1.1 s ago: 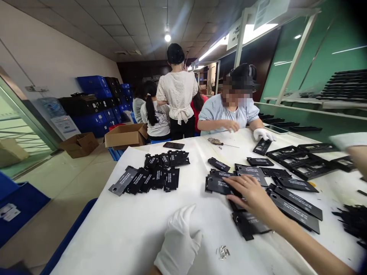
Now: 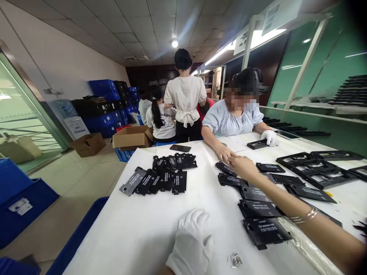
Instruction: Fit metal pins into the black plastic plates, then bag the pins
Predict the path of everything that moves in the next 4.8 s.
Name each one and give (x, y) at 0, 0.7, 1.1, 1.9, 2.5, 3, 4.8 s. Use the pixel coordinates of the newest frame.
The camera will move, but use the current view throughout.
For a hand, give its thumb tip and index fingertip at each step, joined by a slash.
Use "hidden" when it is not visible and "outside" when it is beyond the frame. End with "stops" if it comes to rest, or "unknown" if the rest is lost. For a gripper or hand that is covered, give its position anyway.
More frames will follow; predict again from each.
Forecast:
black plastic plate with round hole: (179, 182) (181, 182) (197, 214) (195, 218) (193, 220) (190, 217) (210, 210)
left hand: (212, 238)/(208, 214) (200, 227)/(199, 208) (203, 213)/(201, 209) unknown
right hand: (227, 163)/(227, 162) (185, 187)/(182, 183) (210, 215)/(200, 206) (215, 230)/(214, 232) (212, 223)/(212, 226) (213, 225)/(209, 223) (184, 189)/(185, 192)

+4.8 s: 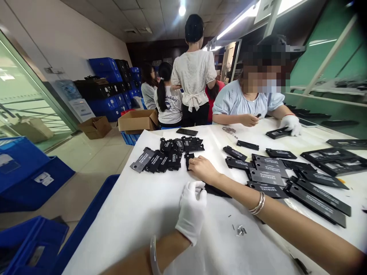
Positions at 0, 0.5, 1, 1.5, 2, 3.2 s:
black plastic plate with round hole: (190, 161) (204, 185) (205, 185) (208, 187) (210, 188) (203, 187)
left hand: (203, 191)/(203, 185) (201, 181)/(201, 185) (206, 184)/(202, 184) (211, 189)/(205, 190) (213, 190)/(207, 189) (206, 190)/(199, 187)
right hand: (191, 169)/(192, 172) (224, 204)/(217, 202) (231, 213)/(232, 219) (225, 190)/(223, 191) (222, 190)/(221, 190) (226, 198)/(214, 190)

